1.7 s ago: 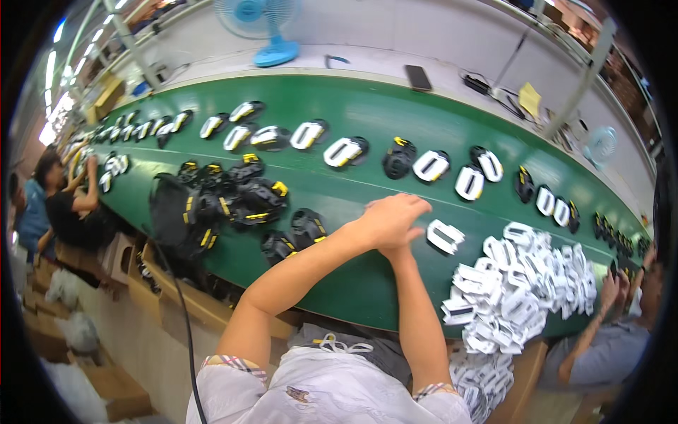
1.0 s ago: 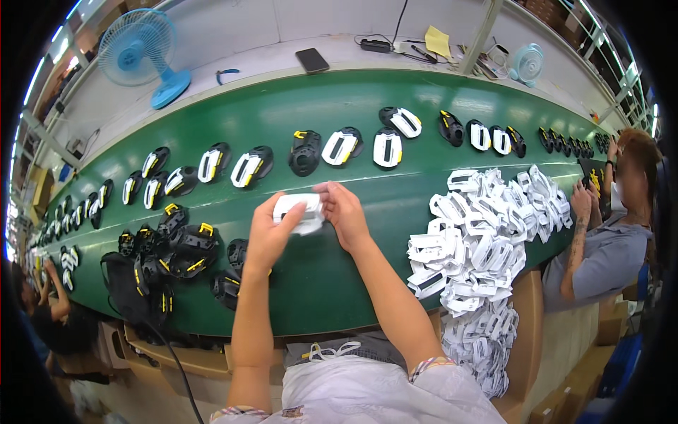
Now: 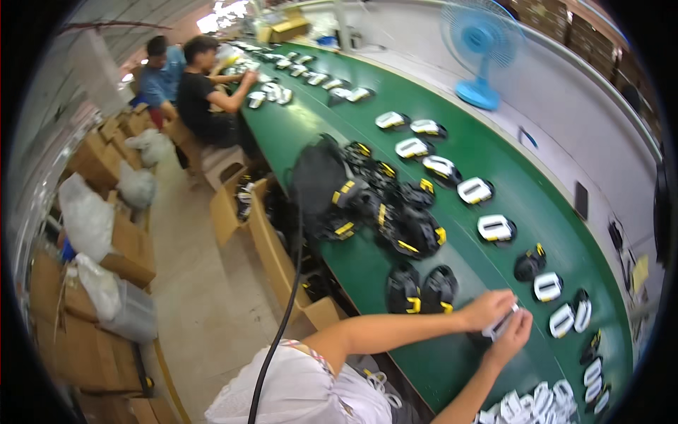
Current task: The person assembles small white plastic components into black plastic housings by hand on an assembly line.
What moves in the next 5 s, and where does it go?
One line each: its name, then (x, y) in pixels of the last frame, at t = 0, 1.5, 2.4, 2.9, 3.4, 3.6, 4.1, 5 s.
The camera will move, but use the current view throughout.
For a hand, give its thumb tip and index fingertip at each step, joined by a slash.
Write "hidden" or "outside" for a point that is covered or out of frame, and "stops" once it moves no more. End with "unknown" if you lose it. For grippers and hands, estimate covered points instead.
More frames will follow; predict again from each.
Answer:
white slotted plastic cover: (502, 321) hidden (504, 316) (503, 312) (503, 316) (501, 315) (505, 320) (485, 308)
black oval housing with yellow clips: (530, 263) (530, 263) (530, 263) (530, 263) (530, 263) (530, 263) (530, 263) (498, 221)
left hand: (514, 302)/(510, 305) (510, 309)/(504, 311) (506, 308)/(500, 311) (506, 307)/(501, 308) (507, 307)/(501, 311) (505, 304)/(499, 308) (508, 310)/(503, 312) (506, 241)/(490, 214)
right hand: (521, 312)/(514, 313) (517, 309)/(505, 317) (514, 317)/(499, 326) (511, 313)/(497, 322) (515, 315)/(499, 324) (511, 313)/(498, 322) (517, 319)/(500, 328) (498, 303)/(493, 305)

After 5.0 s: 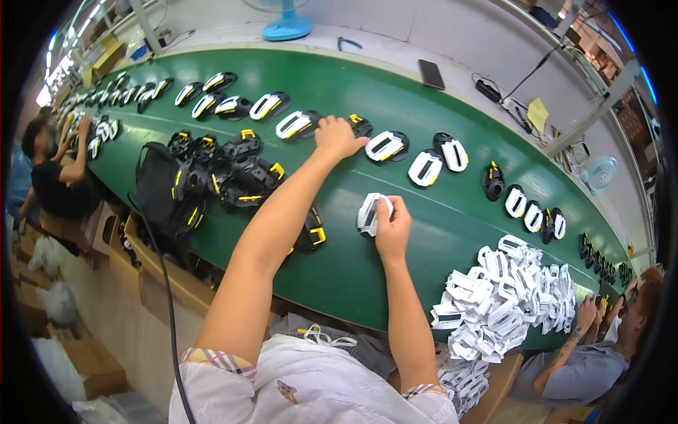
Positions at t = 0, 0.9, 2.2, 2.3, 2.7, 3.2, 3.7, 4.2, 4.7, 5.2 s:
white slotted plastic cover: (373, 212) (413, 198) (391, 220) (388, 215) (392, 203) hidden hidden hidden hidden hidden
black oval housing with yellow clips: (355, 128) (397, 205) (370, 210) (369, 206) (376, 191) (375, 188) (381, 195) (384, 204) (381, 207) (386, 209)
left hand: (369, 142)/(342, 126) (403, 200)/(398, 194) (390, 219)/(383, 208) (390, 215)/(384, 206) (380, 184)/(381, 179) (373, 178)/(376, 181) (378, 181)/(379, 189) (379, 188)/(381, 200) (380, 188)/(374, 184) (381, 190)/(379, 184)
right hand: (385, 200)/(384, 204) (422, 204)/(428, 187) (395, 227)/(396, 206) (393, 220)/(397, 202) (401, 213)/(401, 196) (420, 206)/(430, 172) (408, 192)/(402, 191) (414, 201)/(396, 194) (411, 204)/(394, 206) (411, 207)/(400, 208)

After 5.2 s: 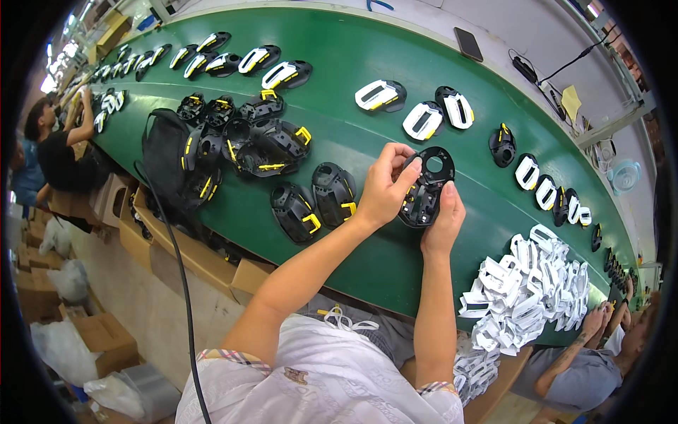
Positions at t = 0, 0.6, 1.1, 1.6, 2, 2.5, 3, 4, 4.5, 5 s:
black oval housing with yellow clips: (426, 187) (428, 189) (427, 196) (431, 191) (368, 85) (271, 71) stops
white slotted plastic cover: hidden hidden hidden hidden hidden hidden (500, 258) (416, 217) (429, 213) (427, 212)
left hand: (418, 164)/(414, 156) (425, 175)/(418, 158) (424, 178)/(418, 163) (421, 170)/(417, 157) (358, 92)/(357, 67) (384, 124)/(384, 116) (479, 272)/(495, 248) (425, 182)/(416, 192) (431, 188)/(425, 197) (429, 187)/(424, 196)
right hand: (448, 185)/(435, 184) (428, 193)/(429, 181) (429, 197)/(431, 182) (429, 191)/(433, 176) (418, 186)/(420, 173) (404, 187)/(407, 181) (400, 184)/(400, 180) (429, 188)/(423, 198) (452, 193)/(438, 210) (448, 192)/(435, 209)

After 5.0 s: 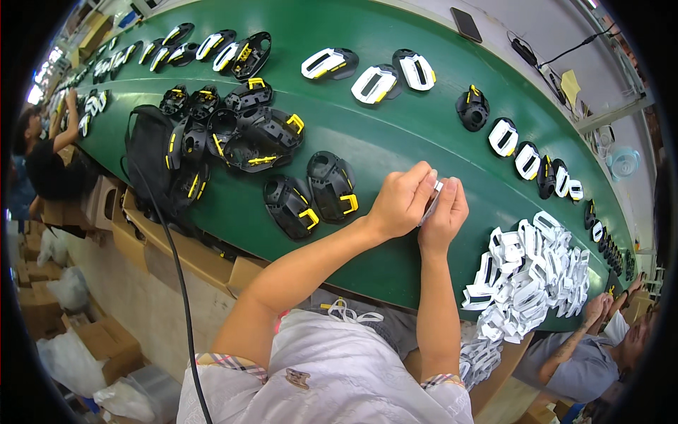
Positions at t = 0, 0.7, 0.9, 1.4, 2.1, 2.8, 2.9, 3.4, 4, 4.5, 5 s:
white slotted plastic cover: (431, 201) (431, 193) (431, 193) (429, 188) (437, 183) (436, 191) stops
left hand: (434, 175)/(428, 185) (434, 175)/(428, 185) (432, 175)/(426, 185) (432, 171)/(425, 182) (440, 189)/(433, 192) (435, 179)/(428, 186) (432, 182)/(425, 188) (433, 179)/(426, 188) (435, 180)/(429, 187) (444, 196)/(435, 200) (435, 177)/(428, 184)

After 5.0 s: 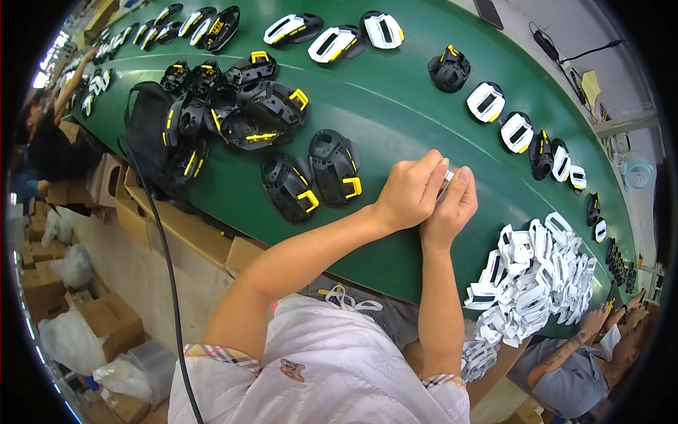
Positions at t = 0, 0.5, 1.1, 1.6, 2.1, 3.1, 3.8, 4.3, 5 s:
white slotted plastic cover: (446, 181) (427, 178) (461, 155) (446, 158) (449, 173) (420, 165) hidden hidden hidden
black oval housing with yellow clips: (449, 69) (456, 61) (467, 75) (432, 172) (445, 173) (474, 161) (437, 164) (436, 165) (430, 171)
left hand: (447, 167)/(439, 173) (456, 71)/(441, 56) (478, 82)/(445, 56) (424, 118)/(440, 148) (450, 170)/(440, 152) (385, 108)/(404, 108) (399, 124)/(413, 129) (390, 120)/(404, 131) (425, 137)/(409, 160)
right hand: (466, 171)/(447, 187) (449, 158)/(437, 167) (472, 160)/(475, 150) (462, 163)/(467, 142) (456, 170)/(455, 152) (436, 191)/(442, 171) (422, 161)/(419, 156) (428, 158)/(418, 164) (445, 172)/(438, 159)

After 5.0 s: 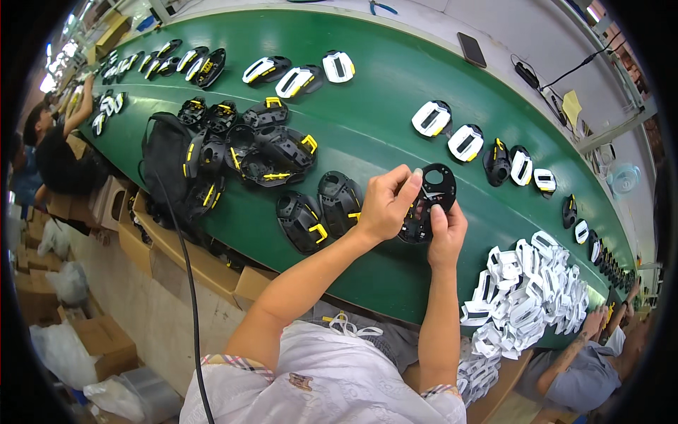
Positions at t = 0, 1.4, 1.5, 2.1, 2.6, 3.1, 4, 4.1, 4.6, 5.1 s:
black oval housing with yellow clips: (426, 202) (429, 214) (428, 210) (374, 81) (371, 101) stops
white slotted plastic cover: hidden hidden hidden hidden hidden (488, 239) (425, 189) (429, 190) (432, 189) (422, 193)
left hand: (421, 175)/(407, 195) (421, 180)/(412, 179) (421, 180)/(412, 177) (363, 80)/(366, 65) (470, 225)/(480, 207) (472, 251)/(493, 220) (423, 161)/(408, 182) (419, 166)/(409, 188) (415, 170)/(415, 186) (427, 173)/(425, 181)
right hand: (438, 204)/(432, 194) (433, 215)/(434, 198) (431, 212)/(432, 198) (420, 198)/(426, 186) (407, 202)/(416, 193) (389, 194)/(396, 185) (444, 188)/(438, 180) (454, 193)/(450, 182) (453, 195)/(452, 182) (431, 190)/(424, 189)

